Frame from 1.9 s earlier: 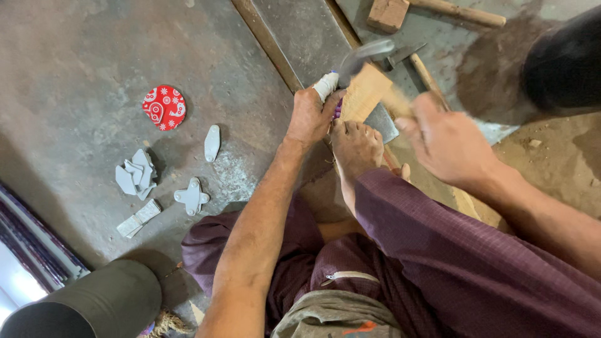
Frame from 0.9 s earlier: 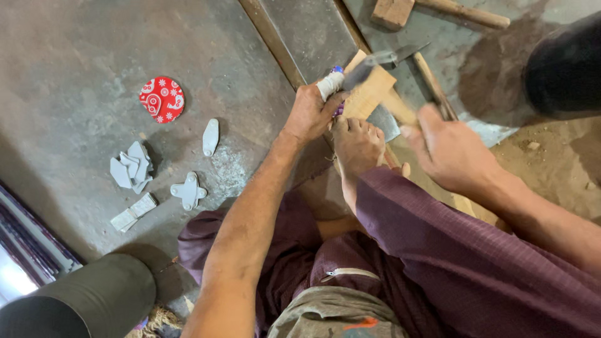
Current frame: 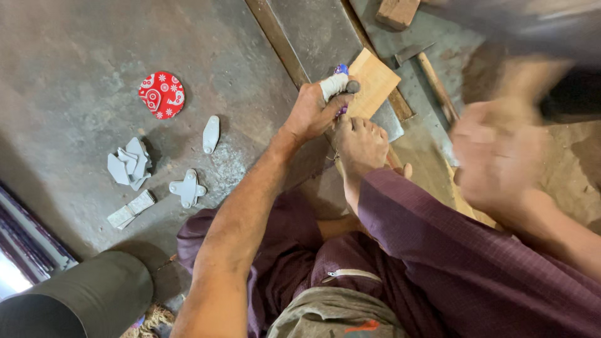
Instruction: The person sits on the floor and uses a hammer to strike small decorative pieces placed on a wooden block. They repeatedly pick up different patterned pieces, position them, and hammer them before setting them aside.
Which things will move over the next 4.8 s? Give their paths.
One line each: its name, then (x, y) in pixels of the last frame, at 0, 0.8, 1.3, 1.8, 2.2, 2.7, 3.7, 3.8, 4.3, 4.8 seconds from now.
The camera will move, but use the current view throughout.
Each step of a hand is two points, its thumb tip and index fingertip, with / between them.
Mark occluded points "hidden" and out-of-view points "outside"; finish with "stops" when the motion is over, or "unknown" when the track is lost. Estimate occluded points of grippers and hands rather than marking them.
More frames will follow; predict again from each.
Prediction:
long-headed metal hammer with wooden handle: (521, 66) (481, 62) (481, 65) (485, 64) (425, 91) (434, 90) hidden hidden hidden (424, 126)
small metal punch: (352, 86) (355, 89) (356, 92) (356, 94) (359, 97) (357, 96) (315, 86) (326, 105) (304, 52) (325, 58)
purple-blue patterned oval metal piece: (342, 92) (342, 92) (342, 92) (342, 92) (342, 92) (342, 92) (364, 69) (360, 88) (354, 94) (357, 103)
left hand: (348, 98)/(353, 86) (351, 99)/(355, 85) (352, 102)/(355, 91) (353, 105)/(356, 92) (352, 106)/(358, 92) (351, 102)/(356, 91) (332, 82)/(324, 83) (336, 106)/(326, 105) (313, 59)/(310, 48) (335, 63)/(336, 51)
right hand: (452, 129)/(447, 129) (455, 132)/(456, 125) (464, 139)/(464, 142) (473, 137)/(473, 126) (447, 144)/(453, 152) (443, 137)/(449, 152) (369, 56)/(361, 59) (360, 63)/(352, 63) (339, 72)/(339, 66) (400, 78)/(413, 72)

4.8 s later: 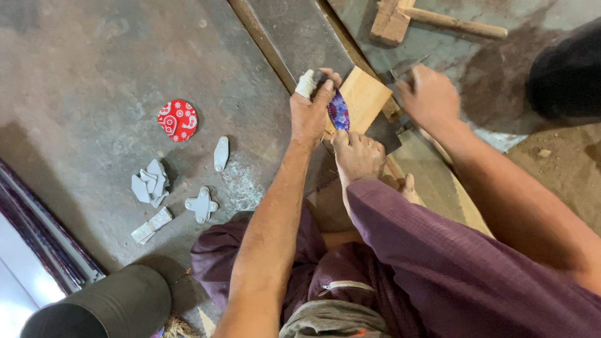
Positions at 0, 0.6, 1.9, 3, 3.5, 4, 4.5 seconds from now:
long-headed metal hammer with wooden handle: (423, 134) (432, 94) (458, 55) (386, 98) (383, 103) (382, 105) (386, 109)
small metal punch: (320, 78) (331, 79) (337, 85) (345, 95) hidden hidden hidden
left hand: (330, 81)/(330, 70) (335, 86)/(338, 78) (341, 92)/(342, 85) (347, 100)/(345, 89) (349, 103)/(347, 91) (350, 106)/(349, 94) (352, 108)/(348, 95)
right hand: (395, 90)/(407, 84) (435, 119)/(454, 120) (429, 106)/(436, 115) (406, 119)/(421, 126) (404, 125)/(422, 125) (402, 132)/(424, 135) (403, 137)/(421, 137)

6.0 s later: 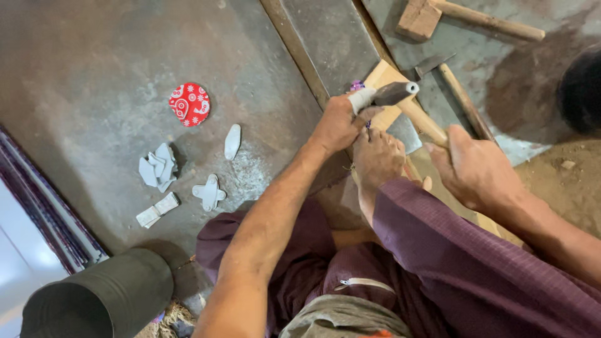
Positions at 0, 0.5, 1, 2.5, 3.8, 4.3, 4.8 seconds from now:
long-headed metal hammer with wooden handle: (413, 113) (432, 101) (462, 102) (552, 114) (483, 50) (437, 83) (459, 140)
small metal punch: hidden (361, 90) (373, 103) (375, 114) (359, 77) (365, 84) (373, 92)
purple-blue patterned oval metal piece: (361, 99) (361, 99) (361, 99) (361, 99) (361, 99) (361, 99) (348, 110)
left hand: (378, 112)/(379, 97) (365, 99)/(366, 90) (372, 111)/(373, 96) (373, 123)/(375, 112) (364, 87)/(366, 81) (369, 93)/(371, 76) (385, 98)/(372, 78)
right hand: (441, 147)/(458, 146) (447, 145)/(464, 150) (457, 144)/(470, 153) (480, 161)/(478, 166) (492, 96)/(489, 103) (443, 120)/(454, 127) (453, 133)/(470, 135)

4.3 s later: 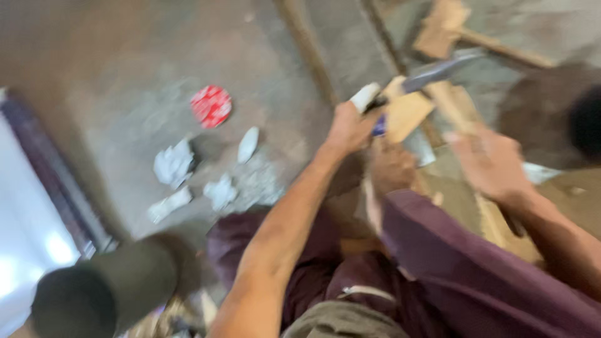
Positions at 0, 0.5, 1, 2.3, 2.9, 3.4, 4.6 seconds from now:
long-headed metal hammer with wooden handle: (449, 103) (467, 161) stops
small metal punch: (379, 100) (386, 108) (240, 133) hidden hidden hidden (370, 101)
purple-blue patterned oval metal piece: (378, 125) (375, 115) (240, 137) hidden hidden hidden hidden
left hand: (383, 109)/(385, 93) (397, 114)/(386, 95) (253, 121)/(250, 123) (377, 151)/(375, 128) (380, 148)/(374, 125) (384, 144)/(376, 120) (379, 113)/(378, 89)
right hand: (453, 138)/(463, 146) (462, 154)/(479, 157) (375, 181)/(374, 186) (363, 171)/(367, 169) (365, 166)/(365, 160) (368, 158)/(366, 150) (468, 99)/(460, 103)

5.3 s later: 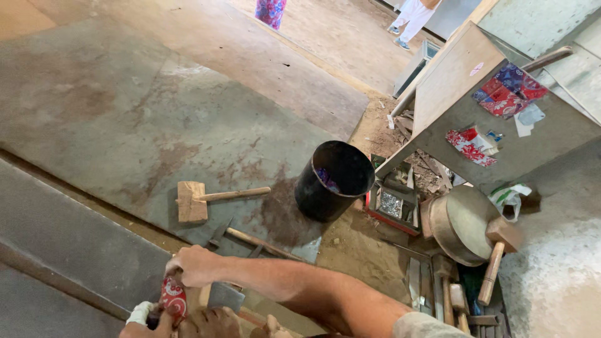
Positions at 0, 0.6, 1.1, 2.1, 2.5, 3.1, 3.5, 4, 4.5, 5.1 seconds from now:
long-headed metal hammer with wooden handle: (257, 252) (257, 252) (257, 252) (257, 252) (232, 284) (175, 253) (152, 265) (169, 256) (172, 261) (177, 261)
small metal punch: (153, 317) (147, 317) (123, 308) (119, 292) (129, 288) (135, 287) (135, 287) (139, 287) (142, 287) (150, 289)
red patterned oval metal piece: (173, 297) (172, 302) (182, 303) (140, 323) stops
left hand: (176, 300)/(161, 300) (169, 308)/(154, 302) (151, 293)/(139, 303) (132, 292)/(129, 280) (138, 292)/(137, 283) (143, 290)/(141, 283) (143, 289)/(143, 285) (145, 291)/(145, 286) (148, 293)/(147, 286) (152, 296)/(150, 287)
right hand: (175, 283)/(162, 278) (158, 293)/(154, 285) (166, 285)/(168, 274) (241, 280)/(254, 266) (252, 288)/(262, 287) (206, 257)/(219, 255) (195, 263)/(208, 258) (201, 255)/(212, 252) (202, 265)/(212, 258) (208, 272)/(214, 262)

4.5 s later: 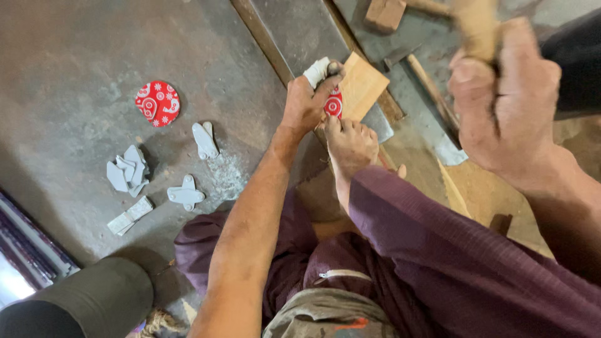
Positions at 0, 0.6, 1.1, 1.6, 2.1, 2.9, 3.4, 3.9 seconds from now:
long-headed metal hammer with wooden handle: (477, 26) (473, 35) (485, 41) (427, 65) (492, 47) (420, 70) (446, 61) (493, 56)
small metal punch: (333, 69) (340, 75) (344, 78) (336, 80) (341, 82) (340, 81) (343, 86) (342, 91)
left hand: (336, 78)/(338, 71) (339, 84)/(340, 73) (343, 88)/(343, 76) (341, 87)/(343, 78) (341, 91)/(342, 78) (341, 93)/(342, 82) (341, 96)/(343, 86) (340, 102)/(342, 89)
right hand: (453, 72)/(459, 71) (444, 89)/(449, 81) (449, 96)/(455, 94) (440, 112)/(453, 117) (464, 102)/(466, 100) (435, 115)/(447, 122) (450, 120)/(461, 121) (463, 121)/(461, 118)

